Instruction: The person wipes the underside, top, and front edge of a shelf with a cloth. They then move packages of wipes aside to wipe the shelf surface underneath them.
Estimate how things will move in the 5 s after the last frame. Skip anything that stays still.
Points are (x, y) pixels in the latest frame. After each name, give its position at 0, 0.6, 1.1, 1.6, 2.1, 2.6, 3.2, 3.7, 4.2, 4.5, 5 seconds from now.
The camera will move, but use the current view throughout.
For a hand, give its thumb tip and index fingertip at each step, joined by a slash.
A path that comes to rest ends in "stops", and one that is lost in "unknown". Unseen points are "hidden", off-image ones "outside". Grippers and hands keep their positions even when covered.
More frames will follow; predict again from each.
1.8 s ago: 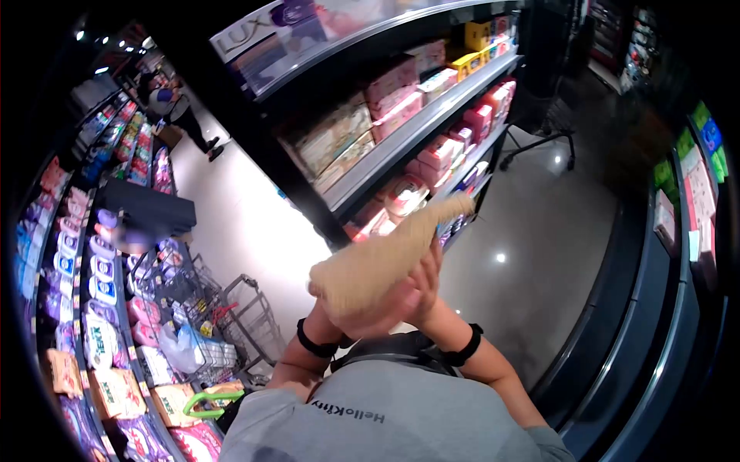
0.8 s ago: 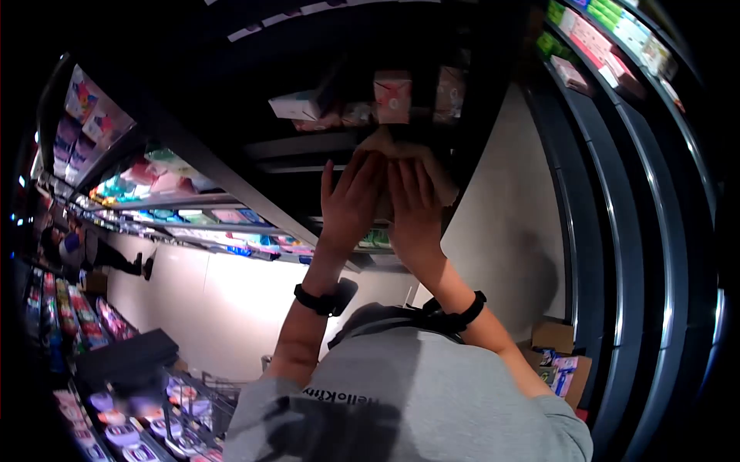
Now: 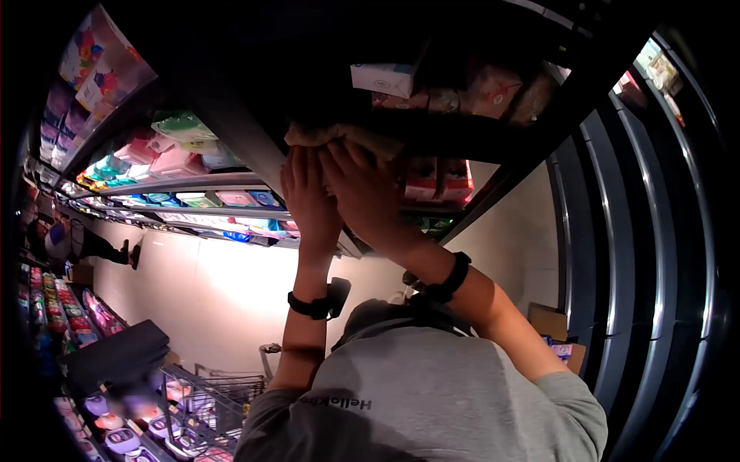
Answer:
tan cleaning cloth: (338, 150) (457, 161) (459, 160) (392, 152) (407, 154) (407, 156) (420, 158) (407, 156) (274, 153) (277, 166) (267, 139)
left hand: (338, 170)/(314, 139) (442, 183)/(438, 143) (445, 182)/(439, 141) (377, 175)/(367, 133) (389, 173)/(386, 131) (388, 169)/(381, 130) (389, 178)/(407, 142) (389, 181)/(399, 148) (273, 184)/(262, 163) (274, 188)/(265, 159) (265, 166)/(247, 129)
right hand: (331, 178)/(325, 149) (444, 187)/(446, 157) (451, 175)/(454, 150) (402, 180)/(387, 147) (423, 183)/(405, 148) (419, 184)/(405, 152) (429, 185)/(417, 152) (410, 193)/(403, 152) (278, 186)/(264, 155) (277, 188)/(264, 166) (275, 165)/(270, 128)

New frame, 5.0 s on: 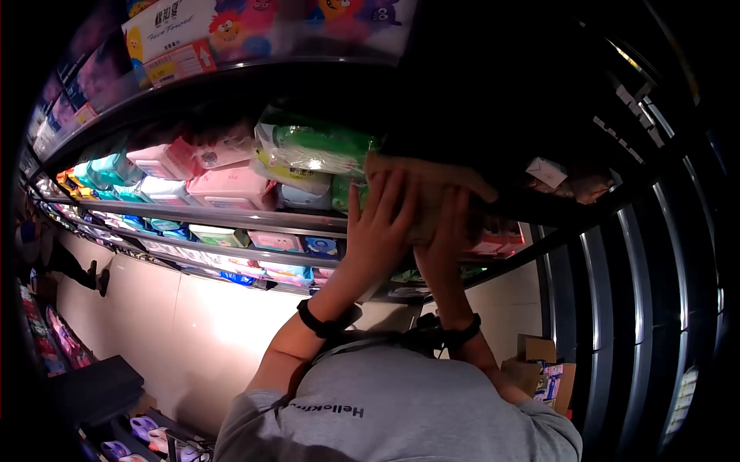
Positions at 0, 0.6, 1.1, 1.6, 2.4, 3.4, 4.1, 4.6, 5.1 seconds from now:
tan cleaning cloth: (424, 193) (426, 190) (418, 210) (361, 235) (298, 237) (294, 236) (283, 241) (331, 245) (338, 245)
left hand: (405, 220)/(412, 177) (414, 219)/(424, 174) (399, 230)/(410, 198) (342, 250)/(351, 230) (297, 261)/(291, 238) (284, 238)/(282, 217) (272, 257)/(273, 234) (309, 255)/(320, 228) (323, 257)/(331, 230)
right hand: (418, 220)/(441, 184) (409, 210)/(452, 174) (413, 232)/(435, 202) (368, 256)/(364, 235) (309, 262)/(299, 223) (307, 249)/(304, 225) (299, 241)/(297, 226) (347, 264)/(349, 225) (356, 267)/(360, 227)

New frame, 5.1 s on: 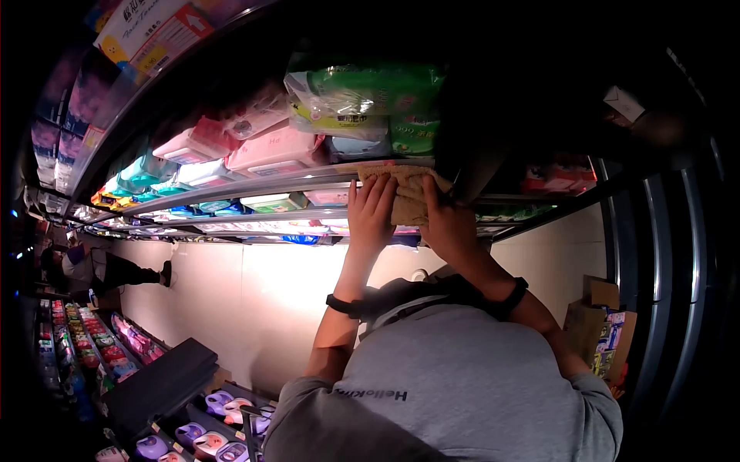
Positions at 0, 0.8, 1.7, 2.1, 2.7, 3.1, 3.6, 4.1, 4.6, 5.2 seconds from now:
tan cleaning cloth: (405, 194) (379, 194) (500, 151) (499, 160) (499, 144) (490, 117) (510, 119) (510, 120) (523, 116) (514, 130)
left hand: (390, 209)/(394, 178) (369, 208)/(361, 175) (464, 165)/(484, 120) (492, 205)/(486, 136) (490, 172)/(488, 127) (483, 147)/(471, 100) (521, 152)/(496, 102) (517, 155)/(465, 92) (529, 162)/(473, 83) (524, 181)/(478, 100)
right hand: (426, 215)/(427, 171) (402, 215)/(393, 168) (506, 180)/(534, 132) (496, 211)/(524, 146) (524, 168)/(533, 133) (495, 161)/(504, 113) (519, 161)/(536, 110) (510, 154)/(537, 106) (517, 158)/(543, 102) (499, 178)/(539, 121)

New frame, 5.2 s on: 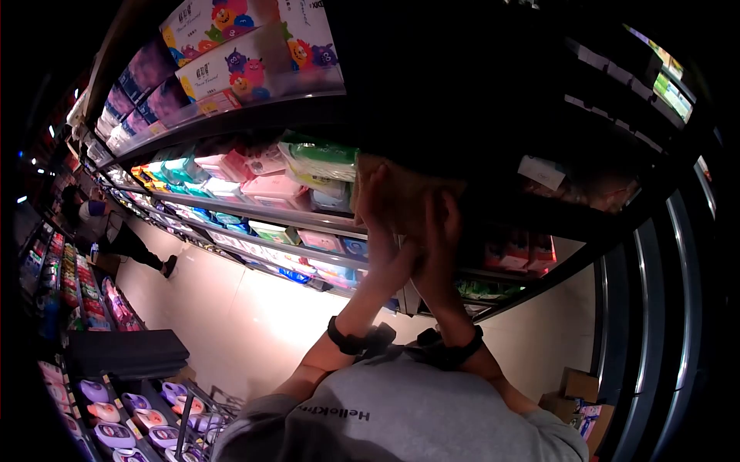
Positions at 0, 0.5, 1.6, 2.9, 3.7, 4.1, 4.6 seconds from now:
tan cleaning cloth: (408, 195) (404, 187) (406, 187) (399, 160) (390, 144) (360, 120) (378, 125)
left hand: (412, 234)/(371, 172) (398, 212)/(373, 163) (399, 220)/(383, 172) (400, 196)/(377, 136) (385, 171)/(372, 125) (356, 145)/(339, 92) (374, 141)/(343, 95)
right hand: (405, 234)/(430, 189) (395, 213)/(433, 171) (394, 205)/(429, 172) (403, 191)/(424, 150) (389, 179)/(398, 148) (359, 160)/(364, 120) (400, 172)/(391, 133)

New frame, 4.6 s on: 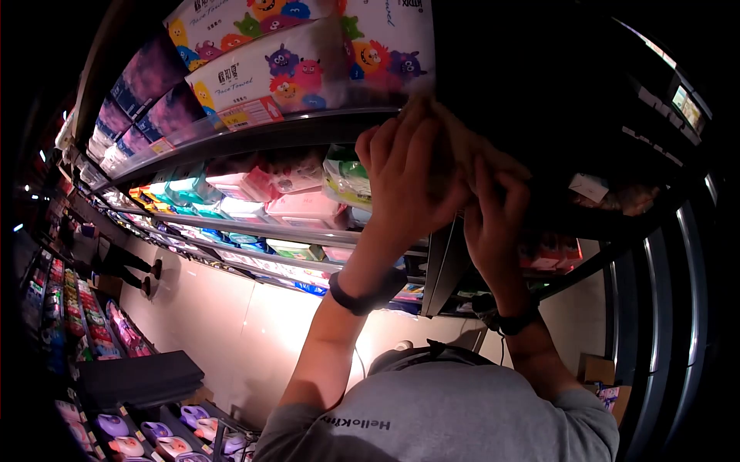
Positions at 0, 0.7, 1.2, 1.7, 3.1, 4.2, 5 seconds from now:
tan cleaning cloth: (460, 148) (488, 199) (484, 193) (505, 219) (468, 234) (470, 222) (467, 237)
left hand: (462, 168)/(434, 115) (487, 221)/(482, 184) (472, 219)/(471, 175) (494, 237)/(488, 198) (462, 258)/(445, 222) (460, 240)/(443, 205) (457, 245)/(448, 222)
right hand: (470, 194)/(472, 157) (505, 218)/(524, 184) (502, 201)/(519, 177) (510, 243)/(514, 232) (478, 242)/(496, 224) (484, 237)/(502, 214) (477, 241)/(494, 229)

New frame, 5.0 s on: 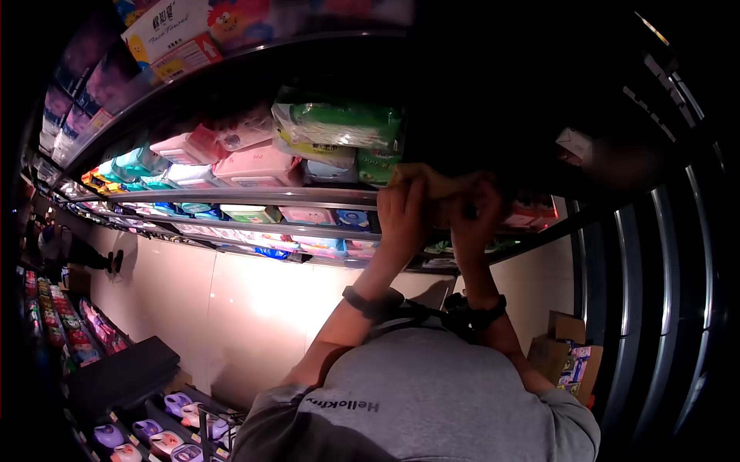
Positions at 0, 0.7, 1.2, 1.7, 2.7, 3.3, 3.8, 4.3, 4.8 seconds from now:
tan cleaning cloth: (439, 191) (380, 198) (375, 203) (370, 203) (297, 200) (313, 203) (276, 199) (303, 202) (277, 202)
left hand: (428, 199)/(419, 173) (391, 214)/(370, 184) (380, 226)/(371, 197) (369, 226)/(363, 198) (292, 213)/(287, 194) (305, 207)/(303, 189) (276, 213)/(267, 195) (303, 218)/(295, 195) (275, 213)/(266, 194)
right hand: (451, 195)/(469, 182) (396, 224)/(395, 203) (393, 224)/(386, 207) (379, 232)/(378, 200) (310, 210)/(302, 195) (325, 209)/(316, 201) (281, 208)/(280, 207) (314, 209)/(307, 202) (286, 208)/(278, 196)

